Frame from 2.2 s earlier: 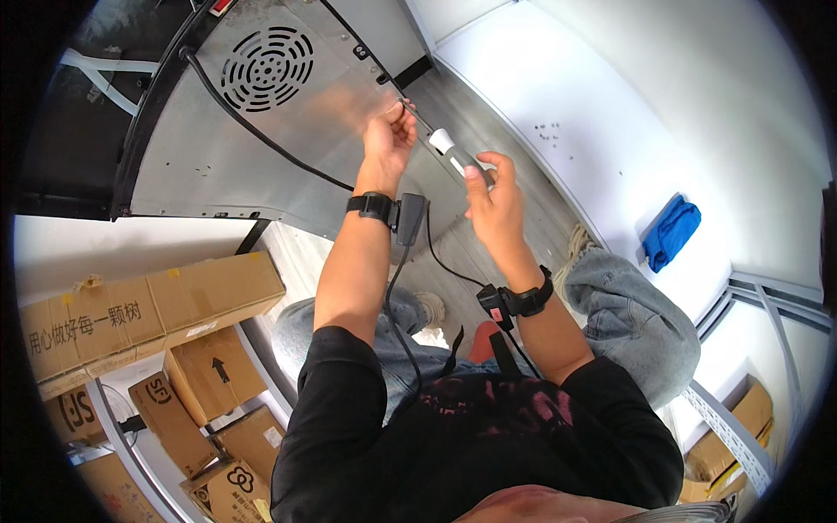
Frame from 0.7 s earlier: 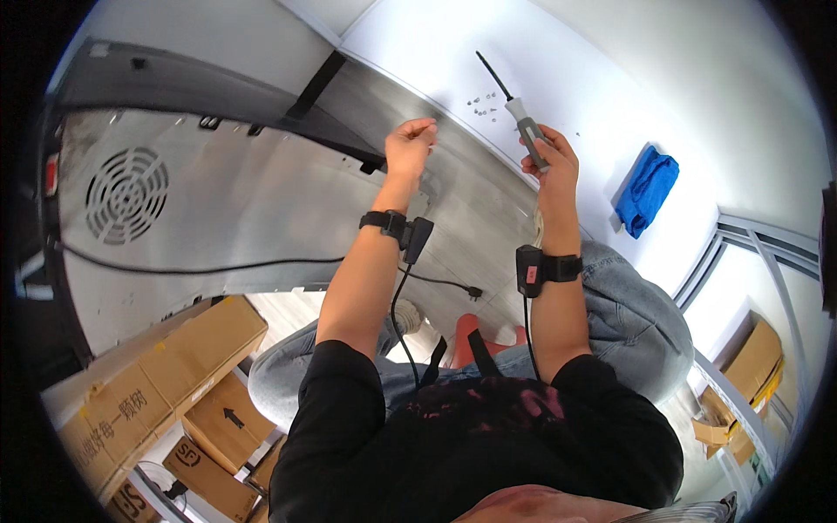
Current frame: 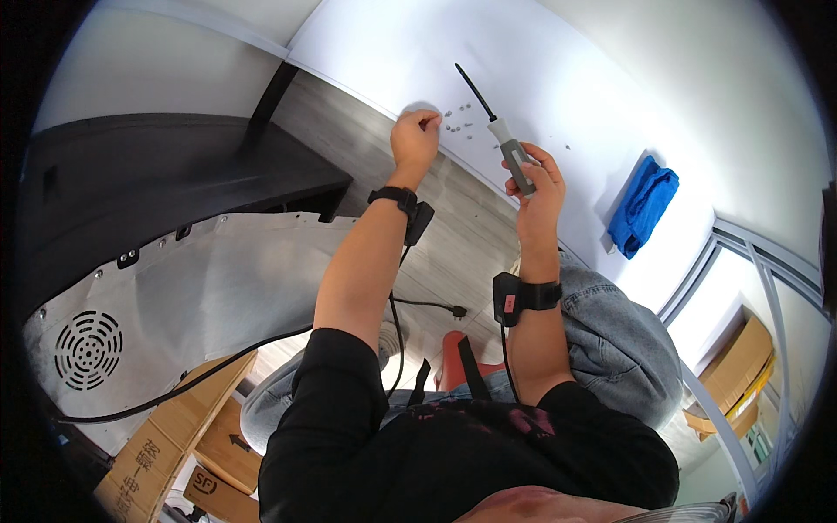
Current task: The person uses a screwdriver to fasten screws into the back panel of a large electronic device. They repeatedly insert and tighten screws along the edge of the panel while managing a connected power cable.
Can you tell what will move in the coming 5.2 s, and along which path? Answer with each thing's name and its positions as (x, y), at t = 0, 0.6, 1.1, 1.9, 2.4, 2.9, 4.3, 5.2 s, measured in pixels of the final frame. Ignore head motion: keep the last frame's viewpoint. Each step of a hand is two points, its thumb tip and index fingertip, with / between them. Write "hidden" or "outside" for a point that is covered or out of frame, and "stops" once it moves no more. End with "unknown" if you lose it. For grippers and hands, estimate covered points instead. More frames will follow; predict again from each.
gray and white screwdriver: (502, 133) (425, 211) (384, 358) (223, 443) (216, 445) (211, 448) (204, 434) (200, 440)
small silver screw: hidden (300, 181) (249, 327) (162, 375) (154, 369) (151, 369) (157, 445) (161, 467)
left hand: (439, 120)/(434, 117) (286, 187)/(299, 186) (238, 327)/(250, 328) (158, 377)/(164, 373) (157, 373)/(156, 366) (155, 373)/(153, 366) (164, 393)/(170, 392) (160, 387)/(168, 391)
right hand: (528, 165)/(521, 145) (478, 241)/(462, 210) (453, 376)/(422, 370) (268, 457)/(246, 463) (258, 458)/(240, 464) (254, 460)/(234, 467) (241, 468)/(226, 468) (244, 484)/(225, 490)

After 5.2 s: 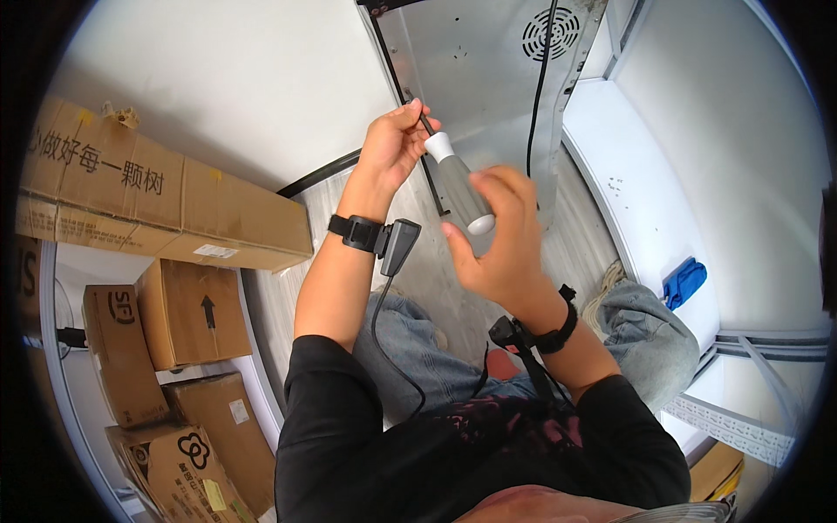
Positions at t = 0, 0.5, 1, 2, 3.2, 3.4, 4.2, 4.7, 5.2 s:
gray and white screwdriver: (441, 149) (440, 151) (440, 148) (441, 155) (613, 207) (627, 212) (632, 216) (611, 207) (548, 208)
small silver screw: hidden hidden hidden hidden hidden hidden (593, 171) (547, 152) (462, 159)
left hand: (415, 102)/(424, 110) (413, 99)/(425, 108) (409, 101)/(424, 106) (414, 107)/(423, 113) (599, 179)/(599, 182) (602, 186)/(601, 181) (590, 167)/(594, 172) (539, 146)/(547, 152) (455, 150)/(468, 159)
right hand: (452, 216)/(477, 177) (448, 205)/(478, 170) (453, 205)/(483, 176) (474, 198)/(472, 183) (626, 221)/(627, 225) (634, 226)/(634, 233) (637, 235)/(641, 231) (627, 230)/(633, 217) (573, 231)/(577, 216)

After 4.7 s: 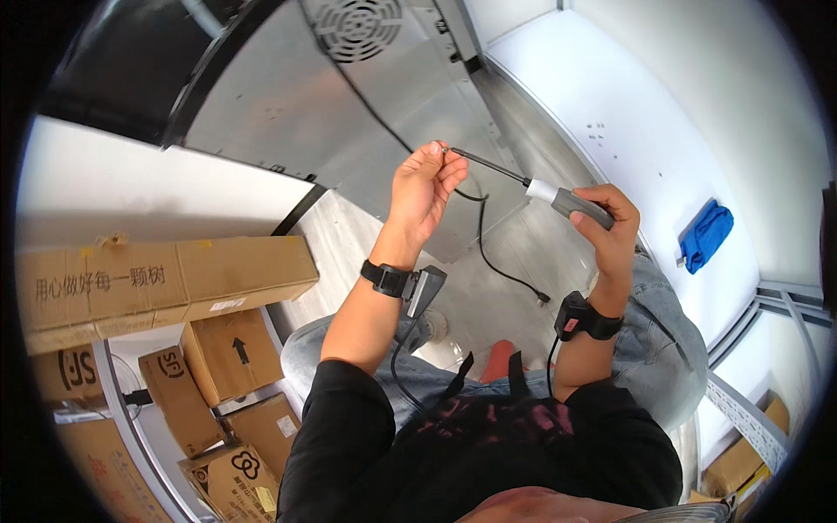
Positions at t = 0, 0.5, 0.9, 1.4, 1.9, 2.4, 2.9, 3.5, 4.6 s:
gray and white screwdriver: (543, 192) (432, 229) (390, 232) (350, 233) (338, 227) (333, 230) (346, 220) (336, 221) (329, 218)
small silver screw: (446, 148) (341, 201) (326, 198) (312, 170) (317, 163) (314, 168) (292, 189) (281, 194) (272, 206)
left hand: (434, 146)/(446, 148) (332, 194)/(346, 198) (318, 195)/(332, 197) (310, 175)/(323, 172) (312, 169)/(324, 164) (316, 176)/(332, 169) (317, 175)/(331, 174) stops
right hand: (572, 216)/(579, 196) (466, 251)/(468, 231) (420, 256)/(421, 237) (381, 269)/(371, 248) (364, 265)/(354, 241) (353, 265)/(354, 239) (358, 266)/(367, 234) (350, 275)/(347, 245) (332, 270)/(343, 242)

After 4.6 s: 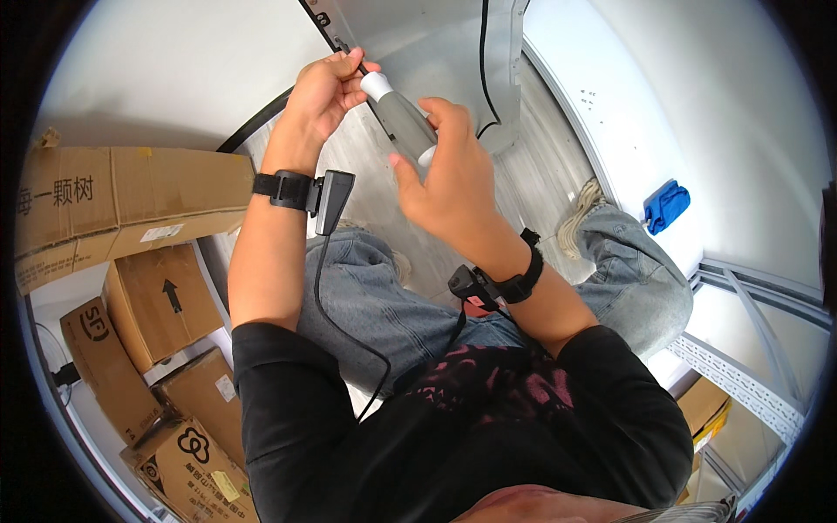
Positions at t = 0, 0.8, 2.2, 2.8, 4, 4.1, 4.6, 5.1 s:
gray and white screwdriver: (378, 88) (381, 81) (375, 98) (371, 93) (384, 96) (382, 98) (394, 93) (501, 96)
left hand: (353, 50)/(367, 56) (369, 61)/(370, 54) (371, 74)/(378, 57) (368, 63)/(379, 56) (386, 68)/(370, 56) (387, 68)/(370, 58) (376, 68)/(381, 56) (474, 60)/(468, 68)
right hand: (395, 140)/(429, 105) (396, 139)/(433, 108) (378, 149)/(410, 119) (383, 146)/(415, 118) (393, 147)/(425, 111) (392, 150)/(421, 114) (417, 146)/(438, 120) (528, 139)/(530, 110)

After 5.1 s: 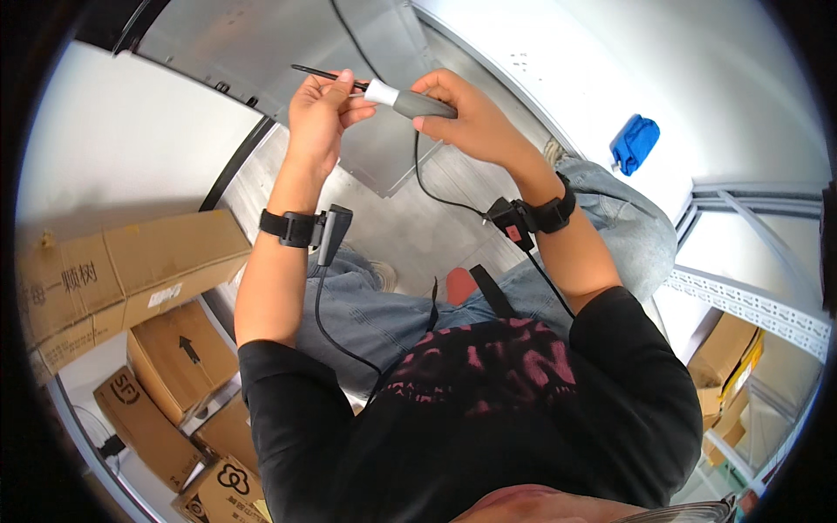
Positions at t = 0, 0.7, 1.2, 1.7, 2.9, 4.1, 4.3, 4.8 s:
gray and white screwdriver: (383, 94) (545, 66) (578, 81) (561, 88) (442, 98) (454, 89) (449, 88) (445, 86)
small silver screw: hidden hidden hidden hidden (358, 96) (405, 62) (402, 57) (402, 54)
left hand: (348, 73)/(349, 81) (506, 90)/(505, 90) (519, 81)/(513, 65) (517, 77)/(514, 77) (347, 93)/(357, 93) (402, 58)/(408, 61) (399, 55)/(406, 57) (399, 56)/(405, 54)
right hand: (419, 123)/(416, 96) (550, 84)/(551, 77) (576, 97)/(585, 91) (562, 104)/(568, 95) (478, 119)/(466, 96) (464, 108)/(474, 97) (458, 110)/(468, 99) (451, 107)/(462, 98)

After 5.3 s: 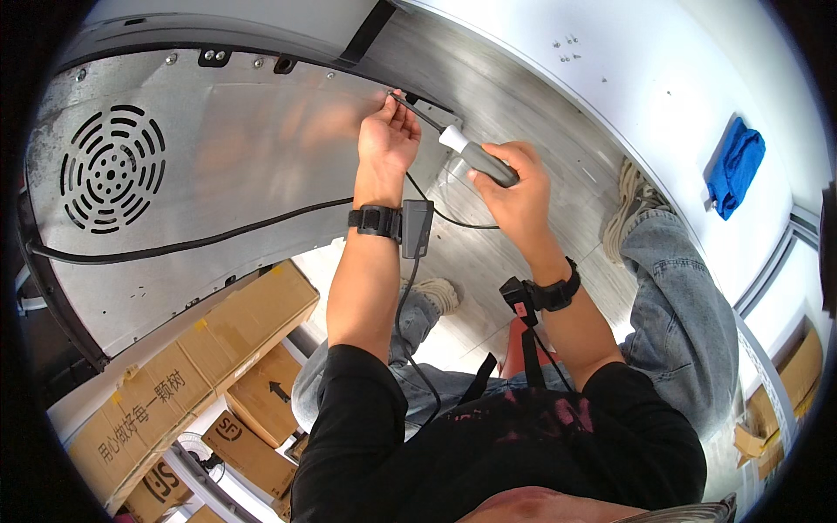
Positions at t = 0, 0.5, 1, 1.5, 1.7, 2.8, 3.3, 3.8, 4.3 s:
gray and white screwdriver: (455, 140) (456, 137) (460, 129) (453, 136) (456, 128) (453, 133) (449, 137) (461, 137) (557, 89)
left hand: (390, 98)/(398, 92) (391, 98)/(399, 92) (389, 98)/(398, 93) (389, 98)/(397, 93) (389, 99)/(398, 93) (388, 99)/(397, 93) (386, 98)/(394, 94) (386, 100)/(395, 94) (453, 108)/(454, 100)
right hand: (477, 172)/(490, 146) (489, 169)/(513, 144) (495, 159)/(522, 136) (486, 169)/(512, 142) (492, 166)/(518, 140) (483, 170)/(506, 155) (488, 155)/(496, 184) (503, 151)/(507, 185) (585, 127)/(571, 136)

